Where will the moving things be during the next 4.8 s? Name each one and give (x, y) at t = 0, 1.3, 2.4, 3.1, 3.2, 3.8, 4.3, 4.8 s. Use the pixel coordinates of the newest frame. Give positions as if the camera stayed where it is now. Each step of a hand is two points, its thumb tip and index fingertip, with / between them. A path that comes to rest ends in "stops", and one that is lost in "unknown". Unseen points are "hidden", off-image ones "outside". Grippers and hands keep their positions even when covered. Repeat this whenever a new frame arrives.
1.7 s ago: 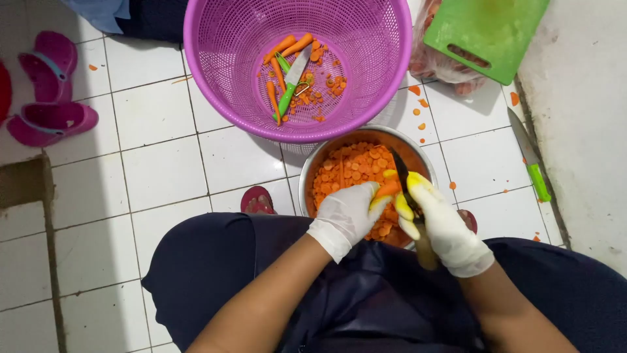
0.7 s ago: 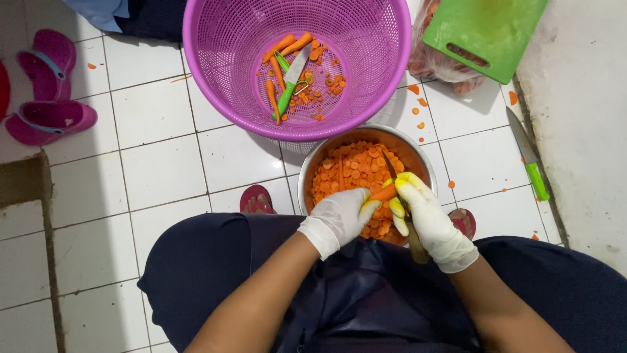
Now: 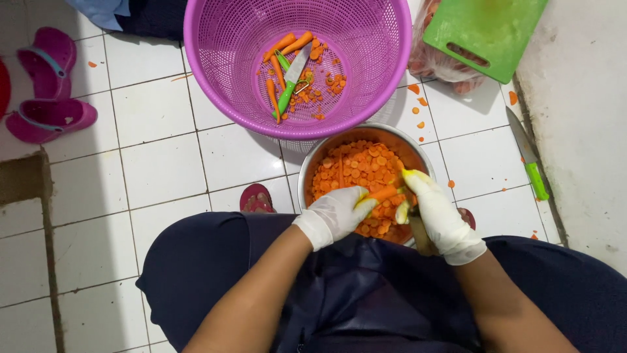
dark-bladed knife with wooden handle: (412, 209) (416, 213) (418, 206) (409, 204) (409, 204) (406, 203) (404, 206) (403, 219)
slender peeled carrot: (381, 195) (392, 195) (390, 185) (391, 192) (390, 191) (382, 183) (384, 190) (385, 205)
left hand: (373, 203)/(365, 206) (387, 207)/(380, 200) (385, 195)/(377, 192) (389, 201)/(383, 199) (388, 200)/(381, 198) (383, 191)/(375, 192) (378, 199)/(370, 200) (378, 214)/(373, 211)
right hand: (412, 173)/(401, 177) (411, 174)/(397, 186) (423, 176)/(405, 200) (411, 176)/(399, 185) (411, 176)/(399, 186) (409, 178)/(394, 188) (403, 185)/(391, 189) (405, 197)/(387, 204)

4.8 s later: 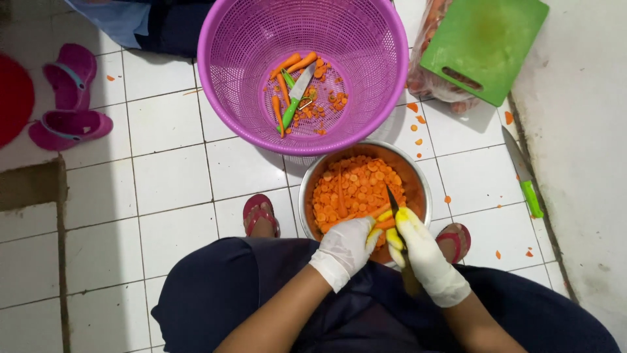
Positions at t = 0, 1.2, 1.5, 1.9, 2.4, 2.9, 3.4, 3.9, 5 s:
dark-bladed knife with wooden handle: (401, 240) (400, 240) (400, 244) (398, 240) (396, 240) (393, 240) (394, 243) (387, 230) (390, 234)
slender peeled carrot: (384, 225) (383, 222) (377, 216) (376, 209) (377, 217) (378, 220) (376, 218) (373, 209) (377, 214)
left hand: (377, 233)/(372, 230) (380, 231)/(374, 231) (375, 224)/(369, 219) (374, 220)/(365, 217) (373, 227)/(369, 227) (379, 229)/(373, 228) (376, 227)/(371, 223) (370, 220)/(368, 215) (375, 220)/(370, 222)
right hand: (403, 218)/(386, 224) (402, 213)/(385, 222) (400, 219)/(385, 216) (399, 217)/(382, 211) (395, 211)/(381, 215) (392, 209)/(381, 218) (392, 213)/(378, 217) (391, 215)/(375, 207) (391, 210)/(377, 211)

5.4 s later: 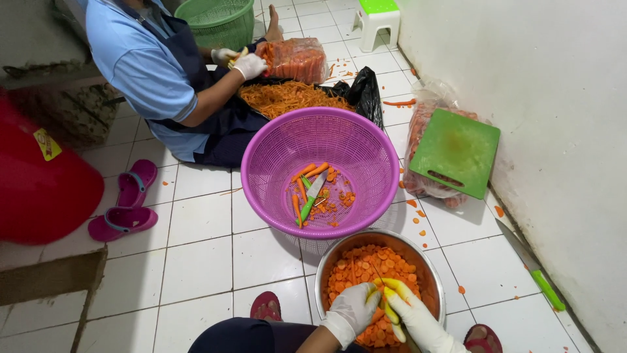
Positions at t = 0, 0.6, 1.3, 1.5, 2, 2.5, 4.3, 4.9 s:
dark-bladed knife with wooden handle: (394, 313) (393, 312) (389, 313) (399, 316) (377, 290) (376, 302) (446, 299) outside
large thick peeled carrot: (377, 316) (377, 316) (377, 316) (377, 316) (377, 316) (377, 316) (351, 321) (391, 345)
left hand: (377, 294)/(374, 293) (376, 291)/(372, 295) (383, 300)/(373, 305) (369, 283)/(366, 284) (380, 284)/(376, 294) (359, 280)/(361, 297) outside/(377, 347) (376, 341)/(395, 304)
right hand: (391, 292)/(379, 284) (390, 289)/(378, 280) (388, 288)/(385, 298) (397, 283)/(384, 277) (384, 301)/(386, 282) (398, 288)/(399, 275) (446, 287)/(430, 277) outside

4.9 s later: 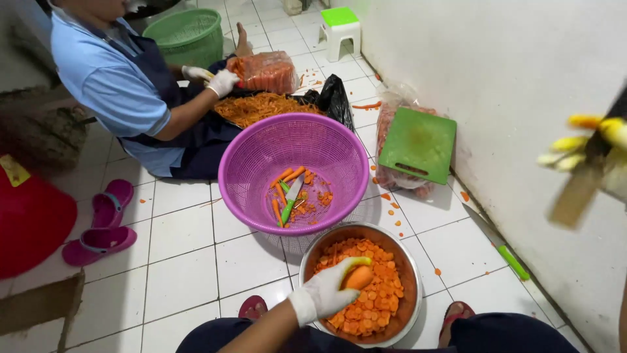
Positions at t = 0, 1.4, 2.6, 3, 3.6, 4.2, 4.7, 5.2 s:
dark-bladed knife with wooden handle: (594, 157) (419, 251) (358, 264) (342, 174) (360, 172) (388, 287) (386, 291) (379, 291)
large thick peeled carrot: (357, 279) (346, 262) (360, 283) (333, 255) (330, 255) (360, 282) stops
left hand: (350, 293)/(365, 262) (358, 275)/(350, 255) (370, 292)/(355, 280) (341, 264)/(334, 244) (351, 261)/(338, 244) (368, 296)/(358, 285) (369, 295)/(356, 289) (367, 296)/(354, 288)
right hand: (613, 123)/(578, 122) (428, 229)/(398, 231) (364, 267)/(359, 265) (325, 181)/(339, 172) (354, 129)/(339, 142) (390, 265)/(371, 255) (383, 272)/(367, 259) (373, 276)/(364, 270)

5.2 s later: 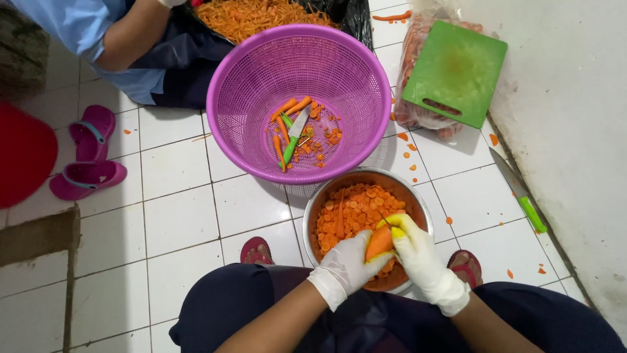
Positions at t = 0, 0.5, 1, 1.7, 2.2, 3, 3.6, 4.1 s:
dark-bladed knife with wooden handle: (400, 250) (395, 231) (397, 242) (397, 246) (401, 246) (401, 244) (393, 237) (388, 245)
large thick peeled carrot: (377, 245) (376, 239) (374, 237) (371, 233) (372, 231) (370, 229) (376, 236) (368, 234)
left hand: (386, 257)/(370, 245) (385, 252)/(368, 239) (384, 253)/(367, 237) (380, 246)/(363, 232) (382, 245)/(364, 230) (380, 242)/(362, 229) (384, 251)/(368, 237) (374, 247)/(362, 235)
right hand: (394, 234)/(383, 226) (396, 217)/(381, 219) (395, 221)/(382, 213) (396, 225)/(382, 210) (399, 220)/(385, 207) (398, 221)/(385, 208) (387, 214)/(380, 210) (385, 228)/(376, 212)

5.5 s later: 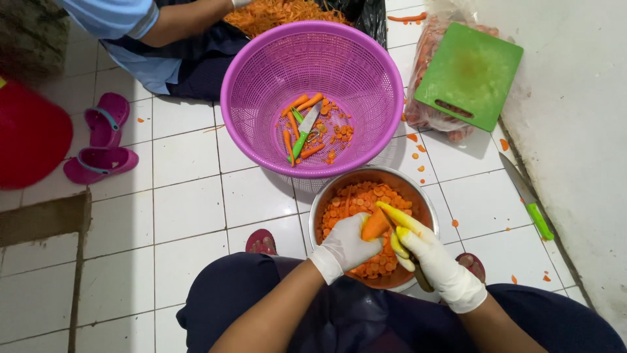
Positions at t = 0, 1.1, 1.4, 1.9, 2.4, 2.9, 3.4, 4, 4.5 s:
dark-bladed knife with wooden handle: (406, 249) (369, 219) (380, 234) (395, 223) (415, 232) (402, 234) (402, 228) (390, 224) (403, 234)
large thick peeled carrot: (373, 227) (345, 212) (345, 212) (347, 211) (375, 228) (378, 232) (383, 234) (382, 237) (381, 229)
left hand: (378, 242)/(374, 231) (369, 208)/(357, 208) (366, 210)/(351, 204) (368, 219)/(356, 204) (382, 239)/(368, 225) (384, 241)/(372, 231) (387, 247)/(374, 236) (389, 249)/(374, 239) (392, 242)/(377, 227)
right hand: (400, 230)/(382, 207) (371, 233)/(378, 212) (387, 221)/(387, 206) (389, 225)/(387, 197) (419, 211)/(391, 216) (407, 225)/(391, 204) (400, 216)/(389, 209) (390, 223)/(382, 216) (405, 217)/(395, 204)

